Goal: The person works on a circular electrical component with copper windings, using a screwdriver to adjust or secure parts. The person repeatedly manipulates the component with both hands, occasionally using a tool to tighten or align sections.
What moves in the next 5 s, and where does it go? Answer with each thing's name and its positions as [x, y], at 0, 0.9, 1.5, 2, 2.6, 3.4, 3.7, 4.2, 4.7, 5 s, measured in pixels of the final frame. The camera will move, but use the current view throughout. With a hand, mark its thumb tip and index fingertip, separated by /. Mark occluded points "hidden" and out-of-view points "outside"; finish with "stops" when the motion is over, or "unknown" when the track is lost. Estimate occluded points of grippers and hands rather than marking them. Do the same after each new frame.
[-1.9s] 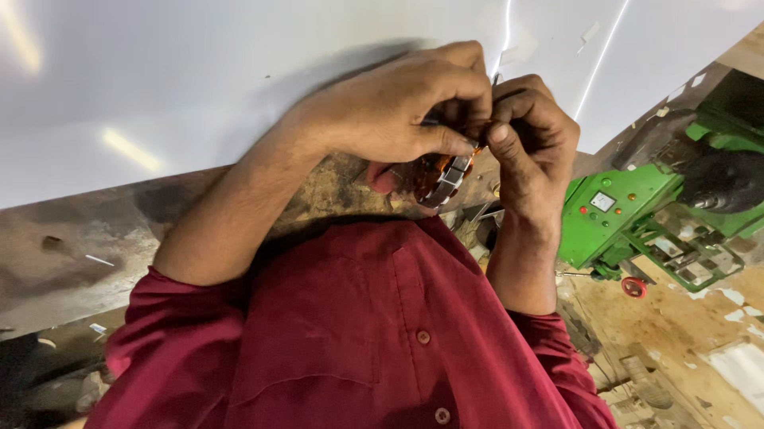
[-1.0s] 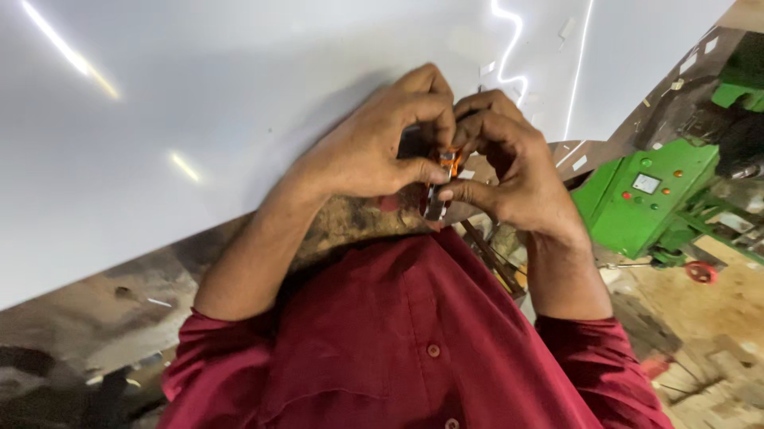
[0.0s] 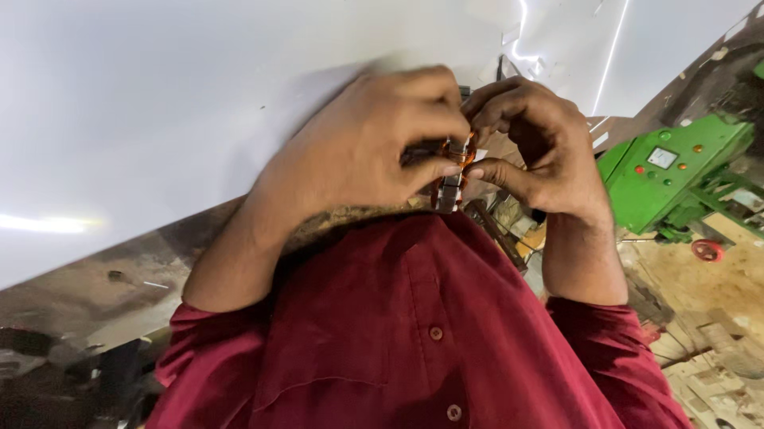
copper-wound motor stator: [451, 167] [452, 160] [433, 165] [429, 154] [439, 155] [415, 131] [406, 127] [404, 120] [399, 107] [401, 97]
left hand: [451, 172]/[451, 148] [439, 151]/[427, 139] [439, 125]/[423, 137] [436, 156]/[423, 154] [430, 133]/[416, 144] [418, 169]/[398, 130] [408, 174]/[390, 133] [414, 171]/[396, 132] [415, 157]/[396, 132] [414, 152]/[392, 136]
right hand: [473, 170]/[484, 125] [454, 152]/[469, 104] [436, 153]/[451, 100] [414, 214]/[447, 98] [416, 208]/[449, 105] [407, 184]/[432, 131] [404, 181]/[436, 117] [407, 184]/[436, 107] [401, 168]/[443, 97] [403, 164]/[453, 87]

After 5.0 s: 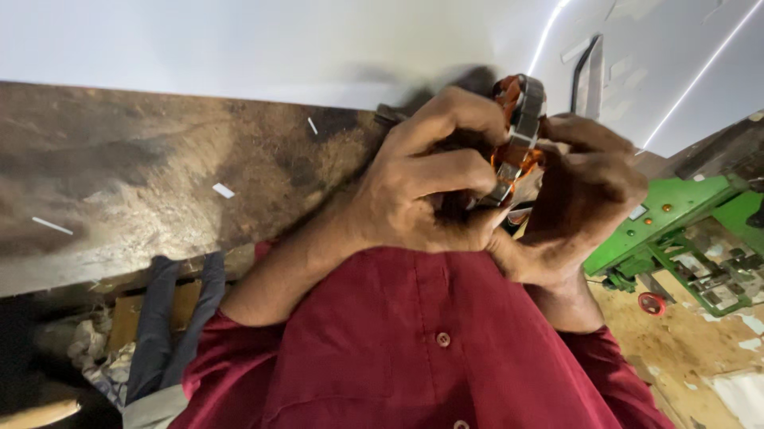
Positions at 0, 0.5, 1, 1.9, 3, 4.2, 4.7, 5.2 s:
copper-wound motor stator: [513, 143] [517, 130] [518, 111] [517, 99] [523, 113] [503, 225] [498, 221] [502, 210]
left hand: [506, 215]/[492, 190] [515, 202]/[492, 170] [521, 187]/[501, 162] [504, 212]/[533, 178] [528, 203]/[526, 192] [496, 225]/[533, 181] [504, 213]/[520, 185] [495, 207]/[512, 191]
right hand: [477, 214]/[585, 160] [481, 206]/[570, 189] [490, 195]/[577, 214] [540, 190]/[634, 202] [499, 214]/[603, 219] [512, 211]/[527, 195] [519, 193]/[519, 180] [532, 163]/[557, 147]

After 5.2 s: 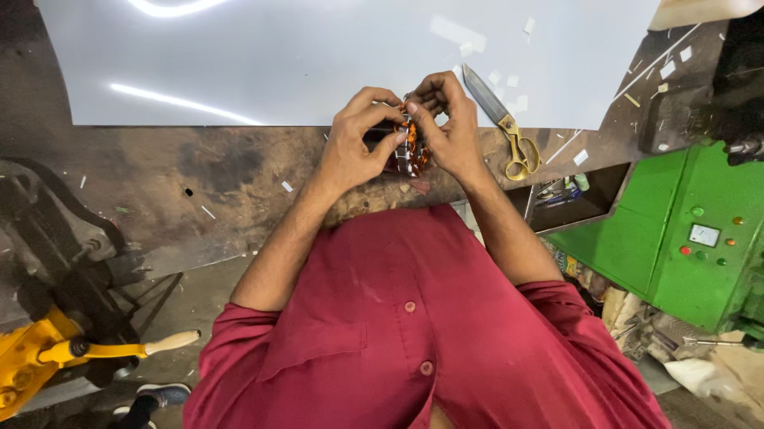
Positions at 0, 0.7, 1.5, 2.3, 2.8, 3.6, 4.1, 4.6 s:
copper-wound motor stator: [411, 139] [418, 129] [417, 126] [412, 131] [417, 128] [405, 119] stops
left hand: [404, 137]/[403, 120] [413, 153]/[397, 126] [401, 136]/[387, 132] [402, 169]/[386, 140] [415, 159]/[397, 137] [411, 155]/[394, 115] [415, 164]/[396, 130] [405, 152]/[391, 123]
right hand: [411, 104]/[420, 90] [404, 169]/[417, 82] [403, 174]/[416, 94] [395, 173]/[417, 91] [398, 170]/[420, 89] [408, 159]/[401, 113] [398, 166]/[409, 121] [392, 154]/[414, 132]

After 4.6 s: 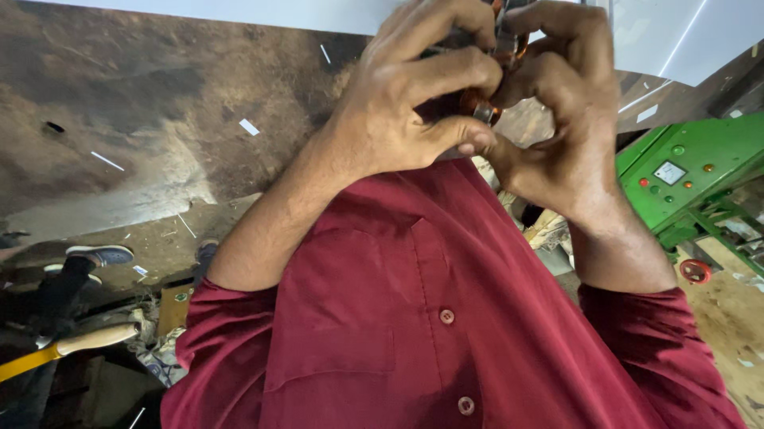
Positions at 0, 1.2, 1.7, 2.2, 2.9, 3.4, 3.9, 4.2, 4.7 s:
copper-wound motor stator: [495, 66] [526, 69] [529, 86] [542, 99] [527, 97] [538, 99] [544, 77] [534, 74] [529, 65]
large glossy white sheet: [346, 12] outside outside outside [379, 2] stops
long white insulation strip: hidden hidden hidden hidden [600, 96] [622, 232] [540, 151] [550, 138] [550, 129]
left hand: [485, 138]/[483, 84] [490, 129]/[481, 92] [482, 130]/[482, 95] [504, 149]/[486, 108] [492, 146]/[482, 114] [518, 153]/[506, 119] [514, 151]/[521, 113] [519, 151]/[517, 109] [529, 163]/[526, 97]
right hand: [454, 125]/[508, 101] outside outside outside [569, 166]/[596, 135] [654, 217]/[684, 213] [543, 150]/[546, 172] [563, 141]/[554, 159] [562, 150]/[559, 138]

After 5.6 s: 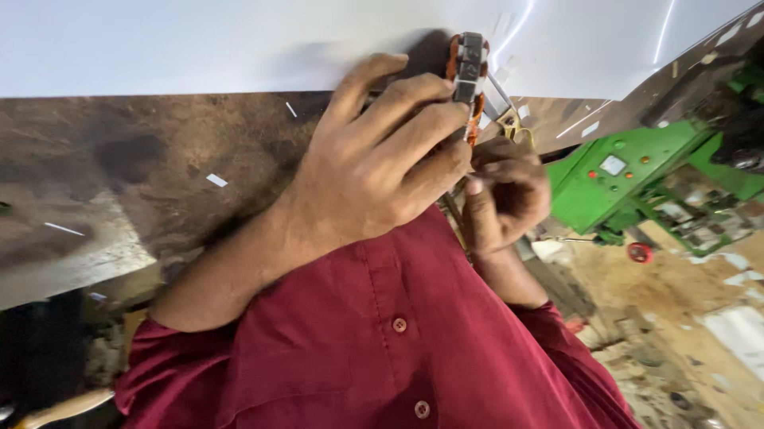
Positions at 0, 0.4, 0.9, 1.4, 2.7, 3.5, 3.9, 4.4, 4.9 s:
copper-wound motor stator: [467, 95] [465, 138] [475, 148] [473, 146] [472, 125] [417, 101] [410, 124] [416, 111] [421, 107]
long white insulation strip: [469, 197] [467, 213] [502, 184] [506, 173] [485, 173] [468, 182] [481, 186] [488, 173] [543, 157]
left hand: [452, 157]/[449, 151] [471, 162]/[460, 153] [465, 167]/[467, 154] [459, 169]/[470, 160] [455, 141]/[476, 132] [408, 178]/[397, 166] [420, 176]/[415, 158] [436, 150]/[435, 140] [438, 157]/[441, 134]
right hand: [471, 177]/[495, 168] [431, 211]/[465, 194] [466, 187]/[510, 165] [460, 177]/[500, 146] [447, 180]/[496, 148] [456, 156]/[466, 158] [448, 161]/[467, 140] [450, 142]/[474, 123] [491, 119]/[521, 97]

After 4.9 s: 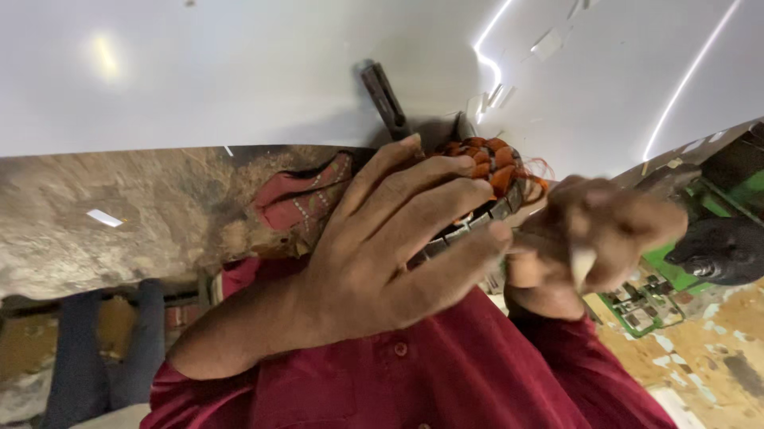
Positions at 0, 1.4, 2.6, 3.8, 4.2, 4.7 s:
copper-wound motor stator: [466, 197] [485, 199] [471, 201] [452, 179] [441, 178] [439, 177]
long white insulation strip: [581, 265] [627, 115] stops
left hand: [474, 251]/[488, 236] [471, 237]/[492, 219] [497, 245]/[508, 242] [493, 228]/[495, 230] [488, 216]/[488, 220] [470, 217]/[477, 223]
right hand: [527, 209]/[565, 196] [460, 247]/[472, 249] [481, 232]/[498, 229] [515, 242]/[526, 242] [501, 249]/[516, 244] [479, 265]/[498, 242]

